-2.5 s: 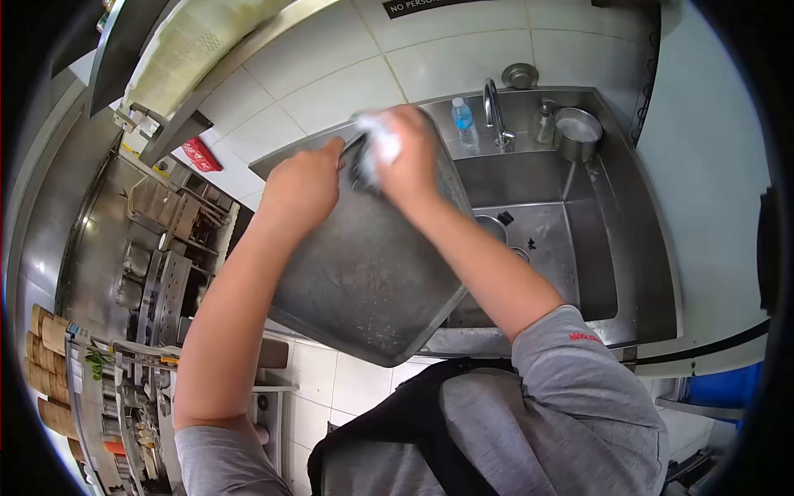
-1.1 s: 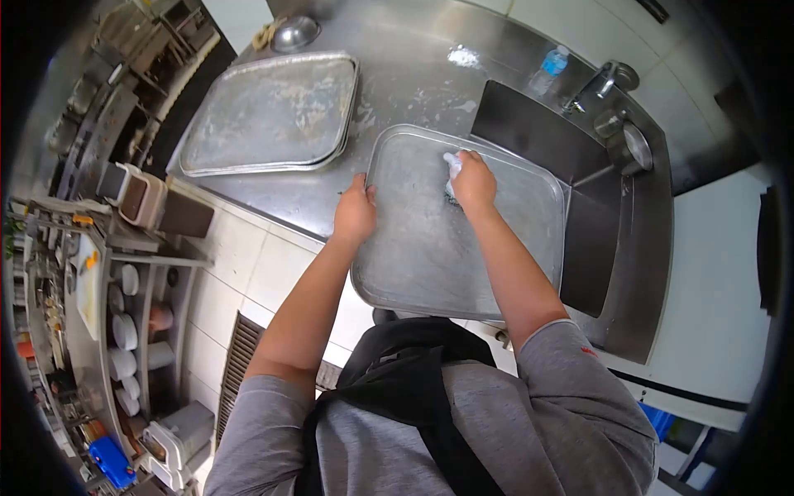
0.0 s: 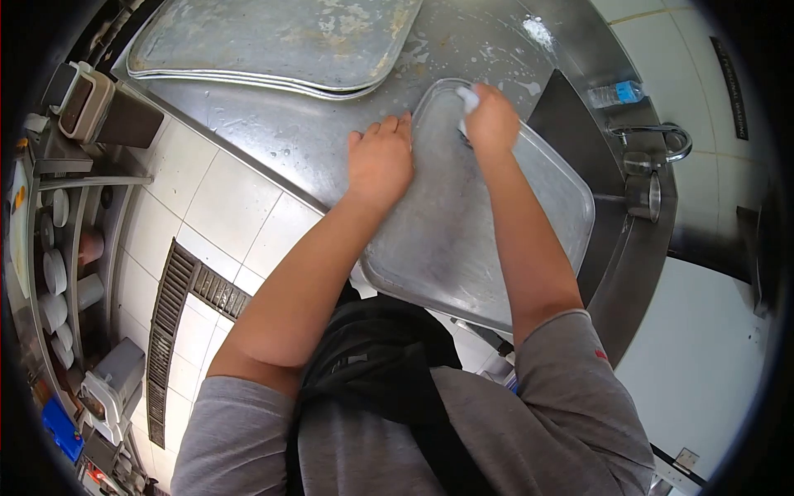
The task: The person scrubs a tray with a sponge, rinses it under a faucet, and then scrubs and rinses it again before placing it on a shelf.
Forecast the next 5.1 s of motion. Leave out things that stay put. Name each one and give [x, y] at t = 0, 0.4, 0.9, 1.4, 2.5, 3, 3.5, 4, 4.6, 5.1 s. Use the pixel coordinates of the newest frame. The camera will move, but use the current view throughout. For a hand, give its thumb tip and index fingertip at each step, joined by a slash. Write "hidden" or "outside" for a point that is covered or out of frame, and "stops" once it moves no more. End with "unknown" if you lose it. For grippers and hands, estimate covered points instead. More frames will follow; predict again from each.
rectangular metal tray: [474, 211] [474, 213] [472, 213] [474, 212] [480, 213] [488, 213] [490, 212] [490, 209] stops
white sponge with steel wool: [470, 109] [463, 110] [459, 104] [450, 104] [473, 110] [477, 114] [478, 115] [483, 118] [578, 186] [492, 121]
right hand: [473, 98]/[473, 91] [451, 102]/[456, 94] [449, 98]/[453, 90] [449, 94]/[450, 89] [468, 100]/[471, 93] [478, 105]/[477, 99] [475, 98]/[474, 94] [481, 107]/[479, 103] [581, 181]/[583, 178] [493, 111]/[492, 105]

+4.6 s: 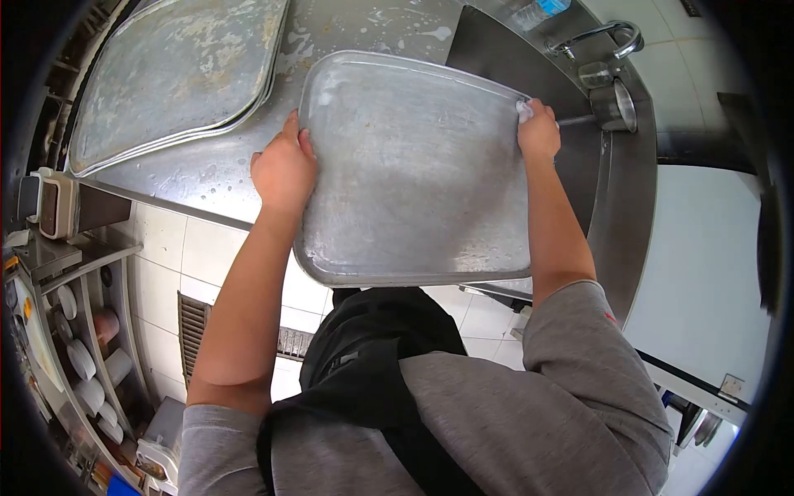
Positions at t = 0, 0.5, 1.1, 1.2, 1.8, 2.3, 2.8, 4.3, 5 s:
rectangular metal tray: [419, 174] [423, 169] [396, 166] [391, 163] [405, 141] [408, 147] [418, 143] [393, 137] [412, 143]
white sponge with steel wool: [527, 117] [400, 83] [374, 52] [377, 49] [320, 125] [338, 76] [310, 135] [323, 74] [313, 95]
left hand: [303, 134]/[295, 115] [300, 134]/[290, 116] [304, 110]/[294, 81] [288, 158]/[281, 120] [277, 165]/[279, 132] [282, 164]/[280, 133] [279, 162]/[279, 132] [278, 169]/[272, 132] [277, 159]/[274, 132]
right hand: [527, 110]/[530, 106] [396, 72]/[394, 67] [367, 44]/[367, 39] [371, 39]/[372, 32] [314, 105]/[318, 95] [317, 76]/[322, 72] [298, 129]/[299, 121] [309, 76]/[323, 65] [308, 90]/[317, 83]

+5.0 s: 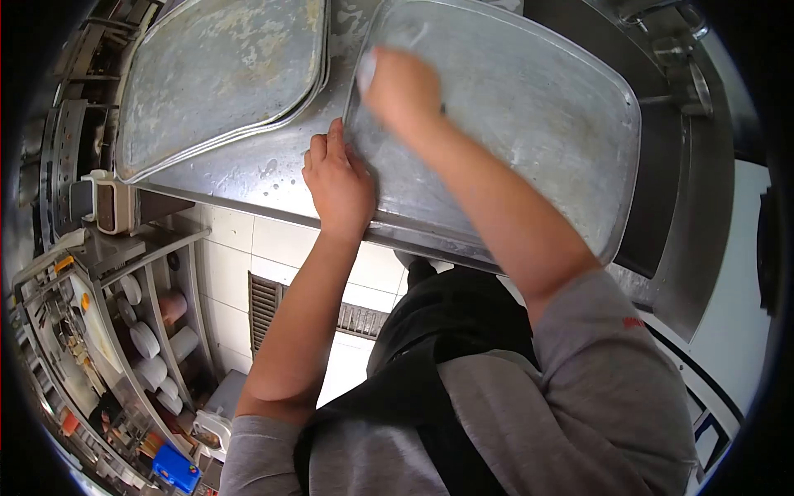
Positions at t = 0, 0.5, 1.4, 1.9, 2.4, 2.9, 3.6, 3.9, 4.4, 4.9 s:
rectangular metal tray: [496, 129] [494, 125] [496, 121] [497, 114] [498, 112] [496, 112] [506, 114] [503, 118] [496, 113] [508, 113]
white sponge with steel wool: [377, 77] [385, 44] [372, 76] [373, 82] [358, 117] [380, 35] [387, 23] [516, 43] [509, 96] [463, 140]
left hand: [344, 151]/[337, 122] [343, 151]/[336, 122] [345, 150]/[338, 121] [345, 152]/[337, 122] [340, 156]/[332, 124] [341, 153]/[333, 123] [355, 112]/[336, 99] [350, 100]/[334, 95] [408, 206]/[349, 162] [381, 63]/[370, 36]
right hand: [370, 72]/[380, 64] [371, 42]/[382, 37] [367, 68]/[370, 59] [376, 95]/[369, 59] [364, 94]/[361, 89] [380, 27]/[379, 20] [377, 9]/[377, 11] [517, 28]/[510, 22] [501, 88]/[494, 61] [461, 150]/[441, 131]

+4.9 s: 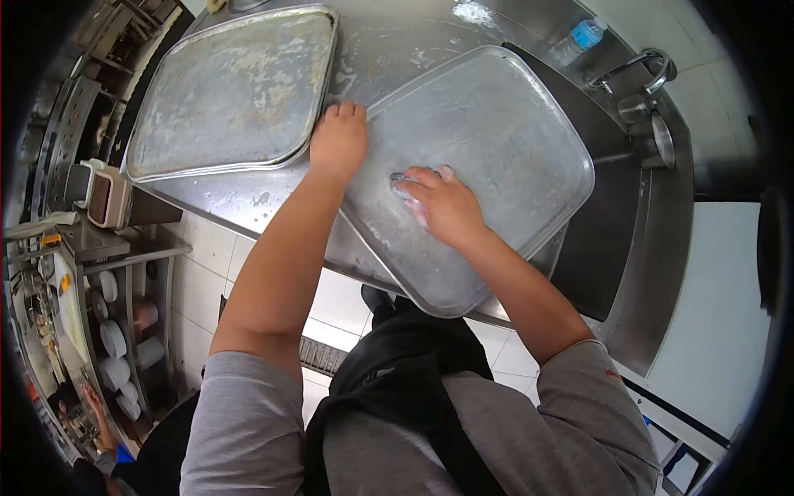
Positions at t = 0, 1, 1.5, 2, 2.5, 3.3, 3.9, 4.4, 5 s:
rectangular metal tray: [459, 174] [465, 153] [456, 146] [450, 147] [451, 142] [445, 148] [448, 136] [443, 152] [449, 162]
white sponge with steel wool: [419, 195] [405, 71] [401, 105] [407, 90] [406, 68] [404, 67] [390, 187] [364, 210] [413, 229]
left hand: [363, 125]/[358, 101] [367, 178]/[361, 175] [366, 178]/[360, 176] [365, 180]/[359, 175] [365, 179]/[360, 175] [364, 181]/[360, 174] [353, 161]/[343, 155] [337, 133]/[331, 107] [342, 139]/[336, 116]
right hand: [417, 203]/[402, 186] [404, 78]/[397, 68] [394, 109]/[398, 97] [403, 89]/[405, 76] [400, 66]/[400, 59] [401, 64]/[400, 53] [387, 183]/[370, 174] [365, 211]/[359, 211] [415, 232]/[406, 228]

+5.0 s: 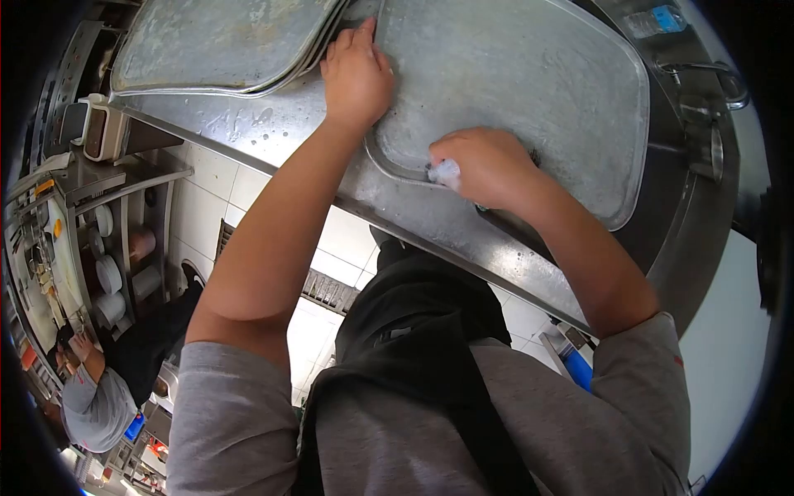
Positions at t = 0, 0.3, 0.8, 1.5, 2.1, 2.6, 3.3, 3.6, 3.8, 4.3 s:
rectangular metal tray: [509, 99] [509, 102] [513, 110] [509, 116] [508, 117] [511, 115] [513, 109] [514, 108] [517, 108] [503, 113]
white sponge with steel wool: [453, 171] [470, 198] [409, 175] [413, 177] [545, 203] [520, 208] [402, 128] [399, 124] [406, 172] [462, 228]
left hand: [374, 49]/[369, 21] [381, 32]/[355, 4] [374, 34]/[356, 8] [374, 35]/[355, 8] [371, 35]/[357, 8] [372, 32]/[360, 8] [377, 31]/[361, 7] [376, 32]/[359, 8] [378, 33]/[362, 8] [376, 62]/[349, 28]
right hand: [454, 176]/[444, 169] [463, 203]/[454, 197] [401, 172]/[402, 162] [407, 179]/[408, 177] [540, 204]/[524, 196] [504, 206]/[493, 201] [405, 118]/[403, 113] [390, 124]/[398, 122] [394, 164]/[399, 159] [459, 234]/[451, 231]

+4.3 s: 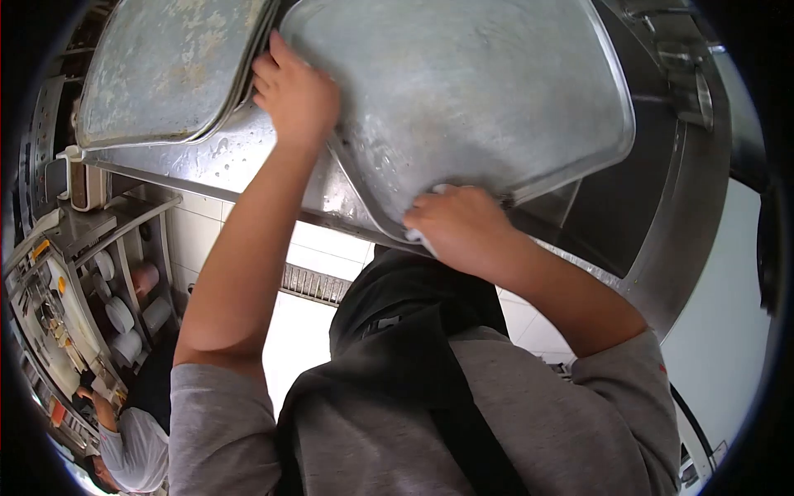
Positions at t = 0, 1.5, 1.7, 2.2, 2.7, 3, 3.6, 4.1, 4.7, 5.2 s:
rectangular metal tray: [459, 93] [465, 117] [459, 115] [457, 117] [460, 121] [459, 121] [454, 130] [446, 132] [442, 119] [452, 119]
white sponge with steel wool: [432, 223] [324, 151] [442, 249] [405, 222] [386, 197] [470, 261] [313, 188] [360, 215] [403, 233] [334, 177]
left hand: [315, 69]/[281, 42] [337, 16]/[316, 18] [335, 17]/[313, 19] [333, 18]/[313, 19] [334, 16]/[315, 16] [334, 16]/[318, 18] [317, 77]/[304, 88] [316, 80]/[307, 91] [314, 103]/[301, 106] [334, 35]/[324, 30]
right hand: [429, 230]/[420, 228] [338, 160]/[323, 146] [423, 237]/[405, 225] [397, 218]/[381, 206] [380, 199]/[373, 194] [463, 260]/[452, 257] [317, 186]/[301, 184] [359, 221]/[335, 219] [400, 237]/[385, 227] [316, 190]/[313, 186]

